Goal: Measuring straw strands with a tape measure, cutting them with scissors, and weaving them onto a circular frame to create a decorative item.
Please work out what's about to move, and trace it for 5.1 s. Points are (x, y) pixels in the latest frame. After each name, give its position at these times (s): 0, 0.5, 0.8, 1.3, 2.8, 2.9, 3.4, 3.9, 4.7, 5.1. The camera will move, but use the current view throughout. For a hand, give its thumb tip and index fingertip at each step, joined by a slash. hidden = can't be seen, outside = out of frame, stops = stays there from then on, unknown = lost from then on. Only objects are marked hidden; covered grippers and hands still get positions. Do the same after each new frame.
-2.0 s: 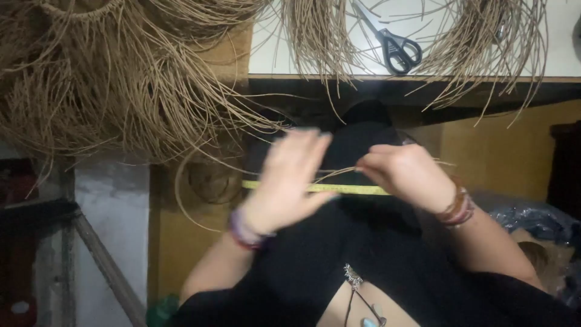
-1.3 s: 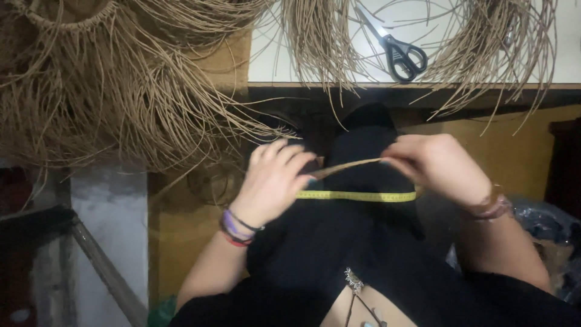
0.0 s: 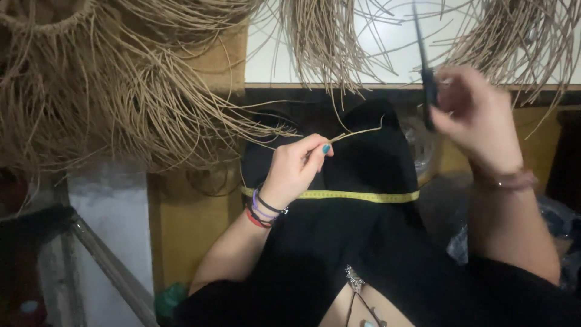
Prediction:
black-handled scissors: (427, 77) (379, 191) (378, 190) (402, 138) (405, 46) stops
small bunch of straw strands: (318, 144) (335, 179) (343, 193) (340, 181) (356, 164) (357, 164) (335, 148) (294, 160) (314, 195) (304, 185)
left hand: (322, 147)/(330, 156) (344, 180)/(351, 183) (351, 196)/(354, 196) (348, 188)/(355, 195) (357, 163)/(372, 156) (358, 164)/(373, 159) (297, 116)/(306, 112) (201, 129)/(209, 124) (287, 206)/(298, 200) (245, 187)/(252, 169)
right hand: (432, 107)/(435, 79) (373, 224)/(365, 193) (377, 223)/(370, 202) (387, 176)/(389, 134) (365, 172)/(358, 187) (363, 173)/(358, 188) (362, 161)/(351, 168) (400, 177)/(396, 183) (419, 197)/(412, 190) (404, 185)/(402, 179)

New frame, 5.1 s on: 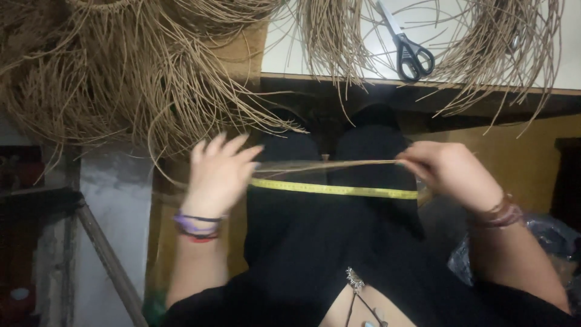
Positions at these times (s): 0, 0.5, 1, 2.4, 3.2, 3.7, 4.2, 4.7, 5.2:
black-handled scissors: (406, 45) (406, 45) (406, 45) (406, 181) (381, 170) (405, 72) (401, 44) stops
small bunch of straw strands: (309, 167) (318, 161) (338, 146) (332, 133) (353, 169) (338, 144) (334, 126) (336, 118) (353, 133)
left hand: (254, 159)/(262, 147) (353, 162)/(346, 159) (365, 155)/(363, 138) (335, 133)/(339, 141) (358, 173)/(358, 188) (340, 146)/(345, 162) (340, 129)/(345, 144) (335, 115)/(350, 111) (354, 135)/(367, 140)
right hand: (402, 168)/(401, 163) (400, 150)/(404, 158) (366, 147)/(371, 150) (410, 211)/(399, 190) (386, 205)/(368, 189) (403, 106)/(419, 64) (370, 110)/(361, 111) (352, 144)/(342, 155) (356, 152)/(350, 151)

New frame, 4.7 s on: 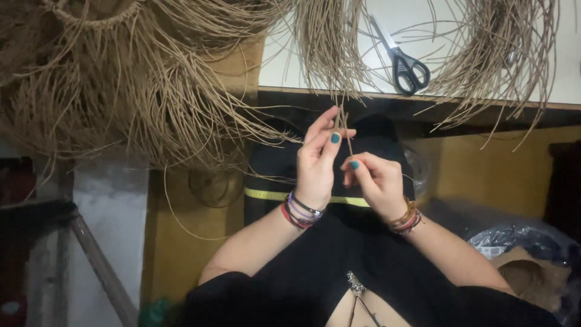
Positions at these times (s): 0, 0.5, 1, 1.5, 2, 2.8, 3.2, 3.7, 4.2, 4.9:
black-handled scissors: (400, 59) (400, 59) (400, 59) (400, 59) (400, 59) (400, 59) (400, 59) (397, 59) (421, 157) (382, 182)
small bunch of straw strands: (338, 134) (355, 149) (310, 155) (330, 188) (317, 169) (331, 177) (343, 155) (341, 123) (323, 125) (345, 180)
left hand: (337, 132)/(352, 128) (356, 152)/(368, 156) (246, 117)/(252, 117) (282, 169)/(211, 149) (290, 176)/(300, 170) (365, 179)/(367, 164) (372, 165)/(370, 143) (345, 126)/(348, 138) (325, 126)/(325, 144) (355, 180)/(349, 199)
right hand: (353, 160)/(343, 170) (358, 168)/(351, 168) (374, 178)/(368, 185) (379, 197)/(389, 195) (419, 186)/(420, 182) (380, 171)/(374, 168) (374, 151)/(369, 151) (405, 85)/(416, 66) (421, 177)/(404, 154) (381, 217)/(369, 188)

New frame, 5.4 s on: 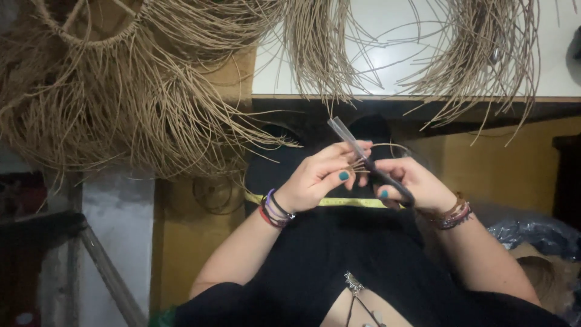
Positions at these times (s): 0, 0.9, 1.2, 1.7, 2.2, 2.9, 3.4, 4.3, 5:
black-handled scissors: (371, 166) (393, 55) stops
small bunch of straw strands: (343, 169) (324, 128) (322, 123) (341, 140) (337, 145) (299, 176) (303, 189) (321, 184) (338, 144)
left hand: (351, 172)/(353, 188) (326, 128)/(341, 136) (325, 121)/(343, 123) (342, 139)/(360, 144) (339, 137)/(354, 145) (215, 127)/(224, 117) (350, 196)/(340, 192) (353, 192)/(350, 149) (341, 147)/(343, 155)
right hand: (372, 194)/(363, 186) (374, 134)/(369, 153) (345, 150)/(340, 149) (349, 159)/(344, 161) (340, 156)/(334, 163) (383, 185)/(393, 190) (367, 194)/(380, 194) (357, 179)/(359, 177) (382, 116)/(382, 117)

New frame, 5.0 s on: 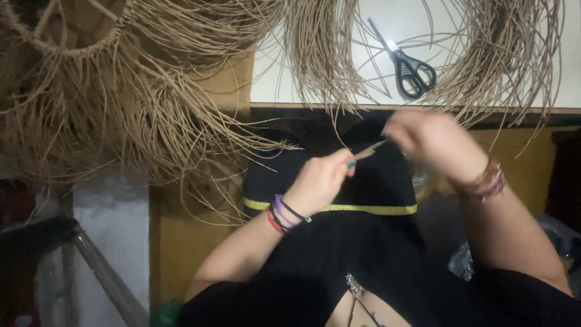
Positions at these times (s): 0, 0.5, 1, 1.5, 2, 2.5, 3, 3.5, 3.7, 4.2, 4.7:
black-handled scissors: (403, 62) (415, 65) (380, 194) (384, 211) (398, 58) (394, 64) stops
small bunch of straw strands: (343, 162) (325, 149) (338, 184) (352, 214) (341, 193) (316, 140) (338, 163) (332, 158) (310, 165) (313, 198) (330, 197)
left hand: (346, 165)/(349, 172) (329, 150)/(330, 167) (344, 188)/(349, 185) (362, 215)/(382, 205) (344, 198)/(361, 193) (319, 138)/(334, 144) (341, 154)/(356, 158) (310, 134)/(321, 140) (229, 121)/(239, 119) (234, 148)/(194, 134) (318, 206)/(321, 199)
right hand: (390, 132)/(390, 131) (416, 81)/(429, 64) (379, 228)/(369, 207) (386, 238)/(384, 233) (406, 69)/(405, 67) (372, 166)/(365, 166) (347, 176)/(341, 174) (346, 180)/(344, 182) (373, 190)/(377, 204) (389, 209)/(402, 208) (401, 203)/(416, 204)

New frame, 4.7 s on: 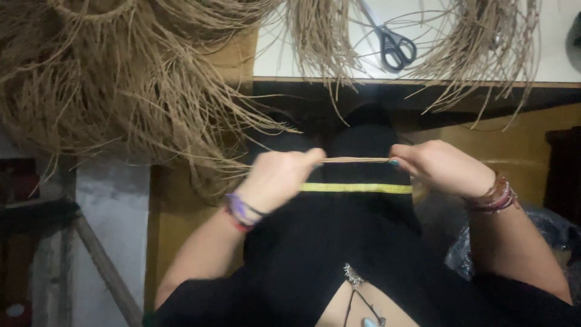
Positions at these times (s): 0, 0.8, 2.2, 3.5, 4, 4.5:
black-handled scissors: (387, 38) (387, 38) (377, 142) (399, 42) (398, 23) (398, 23)
small bunch of straw strands: (327, 161) (333, 165) (339, 138) (326, 148) (323, 126) (374, 135)
left hand: (315, 165)/(318, 160) (362, 166)/(364, 124) (340, 141)/(349, 136) (332, 149)/(330, 170) (324, 113)/(336, 134) (346, 174)/(358, 154)
right hand: (395, 167)/(408, 168) (357, 159)/(366, 161) (368, 173)/(362, 157) (394, 64)/(413, 41) (351, 151)/(343, 144) (426, 112)/(414, 115)

